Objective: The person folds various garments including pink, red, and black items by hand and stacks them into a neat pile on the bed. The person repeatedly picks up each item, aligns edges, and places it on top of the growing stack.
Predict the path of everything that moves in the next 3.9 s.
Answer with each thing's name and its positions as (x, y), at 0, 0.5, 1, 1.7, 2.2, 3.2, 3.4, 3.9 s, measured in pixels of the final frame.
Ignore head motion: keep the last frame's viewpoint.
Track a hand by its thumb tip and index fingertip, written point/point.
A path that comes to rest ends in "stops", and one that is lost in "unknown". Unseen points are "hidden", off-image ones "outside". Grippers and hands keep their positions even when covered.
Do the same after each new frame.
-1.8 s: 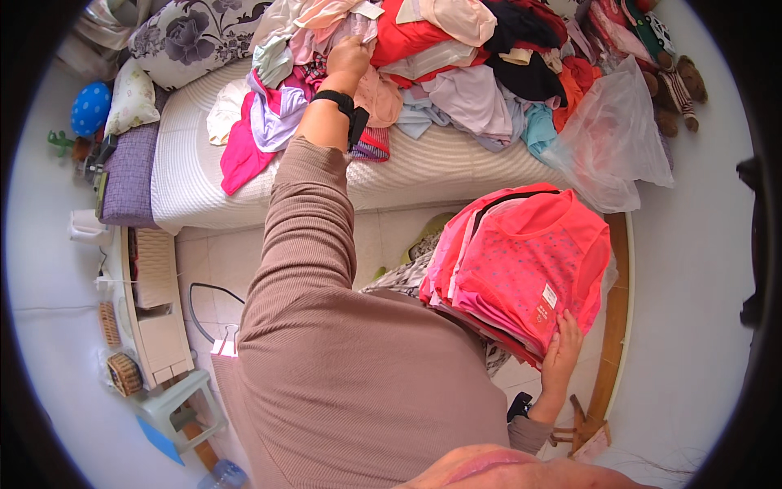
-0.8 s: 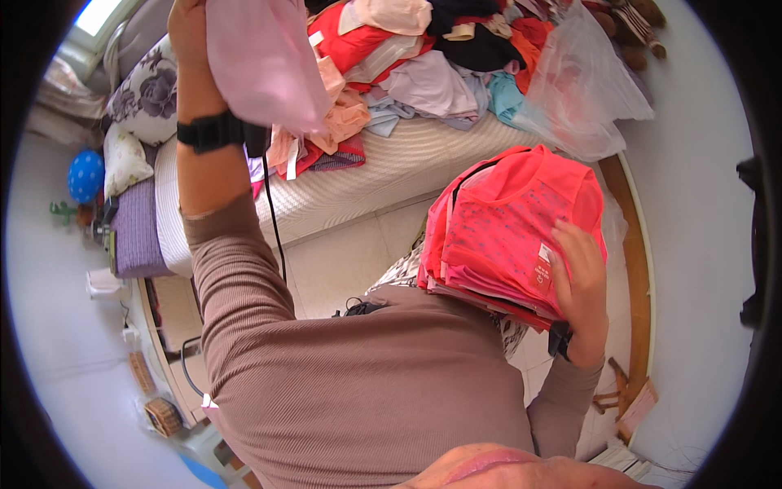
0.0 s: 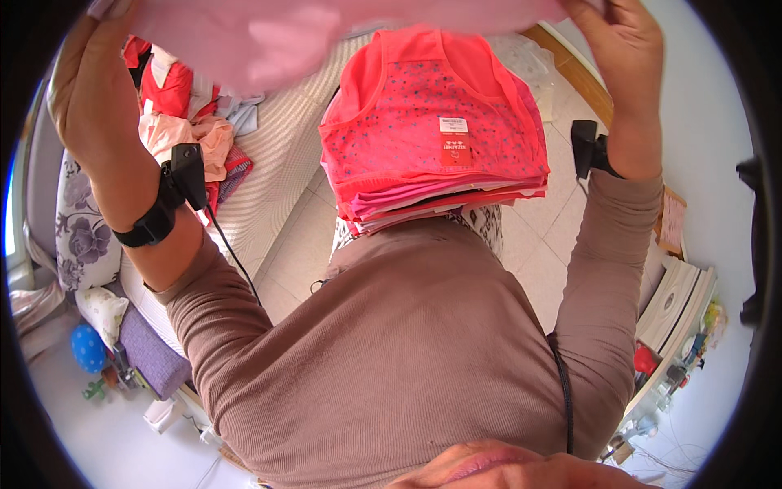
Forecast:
light pink underwear with black tag: (305, 27) (434, 126) (433, 110) (424, 111) stops
peach floral underwear: (169, 134) (169, 134) (169, 134) (164, 162) (146, 160) (371, 97) (383, 110) (387, 112)
left hand: (115, 35)/(115, 12) (343, 205)/(361, 193) (412, 220)/(422, 167) (186, 120)/(161, 108) (80, 116)/(85, 112) (338, 157)/(343, 126) (313, 175)/(323, 136) (326, 214)/(319, 191)
right hand: outside (536, 180)/(523, 163) (471, 184)/(466, 141) (495, 165)/(495, 130) (508, 161)/(506, 123) (446, 101)/(445, 84) (465, 124)/(472, 106) (532, 48)/(516, 35)

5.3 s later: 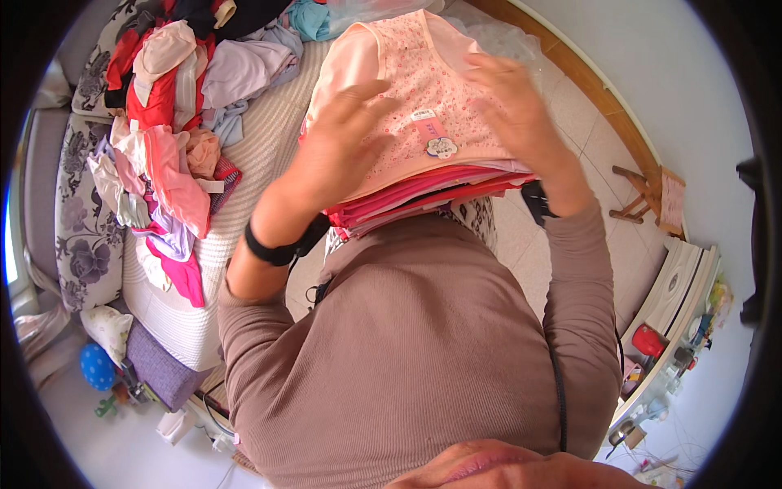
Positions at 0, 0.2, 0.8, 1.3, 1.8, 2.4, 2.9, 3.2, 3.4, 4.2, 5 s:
peach floral underwear: (418, 108) (413, 113) (391, 129) (391, 129) (391, 129) (391, 129) (391, 129) (391, 129) (391, 129) hidden hidden
coral pink floral underwear: (175, 177) (175, 177) (175, 177) (170, 163) (295, 143) (371, 135) outside (409, 99) (418, 115) (391, 122) (384, 122)
cream underwear with black tag: hidden hidden (154, 151) (154, 151) (154, 151) (154, 151) (154, 151) (154, 151) (154, 151) (154, 151) (92, 169)
left hand: (389, 146)/(396, 107) (417, 208)/(433, 170) (192, 149)/(176, 144) (146, 150)/(145, 150) (264, 130)/(259, 113) (293, 193)/(292, 179) (72, 77)/(75, 52) (328, 205)/(332, 191) (333, 218)/(338, 205) (347, 208)/(348, 161) (59, 180)/(56, 170)
right hand: (483, 103)/(470, 74) (438, 174)/(426, 134) (484, 141)/(476, 109) (492, 132)/(483, 106) (379, 138)/(351, 81) (493, 59)/(464, 38) unknown

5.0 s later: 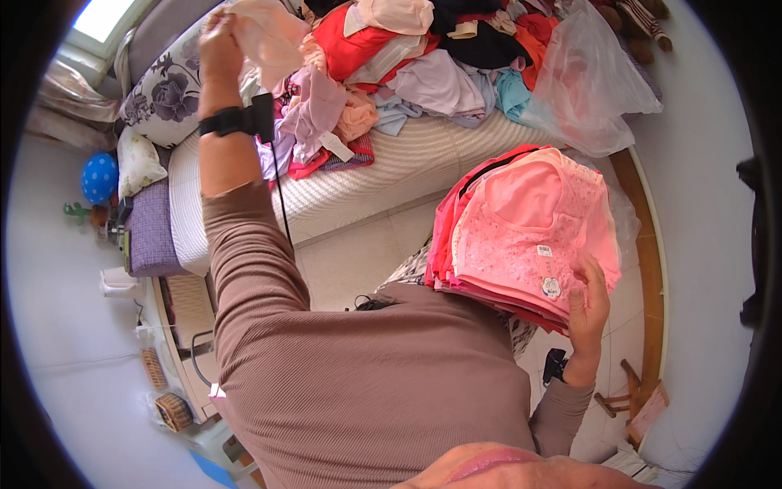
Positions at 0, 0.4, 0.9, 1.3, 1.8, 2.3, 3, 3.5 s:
cream underwear with black tag: (266, 37) (372, 59) (528, 226) (547, 232) (583, 154) (549, 244) (531, 243) (535, 235)
left hand: (231, 12)/(235, 1) outside (443, 180)/(446, 169) (430, 220)/(450, 216) outside (454, 279)/(475, 277) (507, 267)/(533, 222) (493, 317)/(526, 284)
right hand: (573, 282)/(579, 258) (535, 217)/(556, 159) (591, 259)/(583, 251) (622, 266)/(626, 243) (731, 196)/(726, 179) (591, 318)/(592, 305) (546, 263)/(556, 228) (609, 244)/(618, 224)

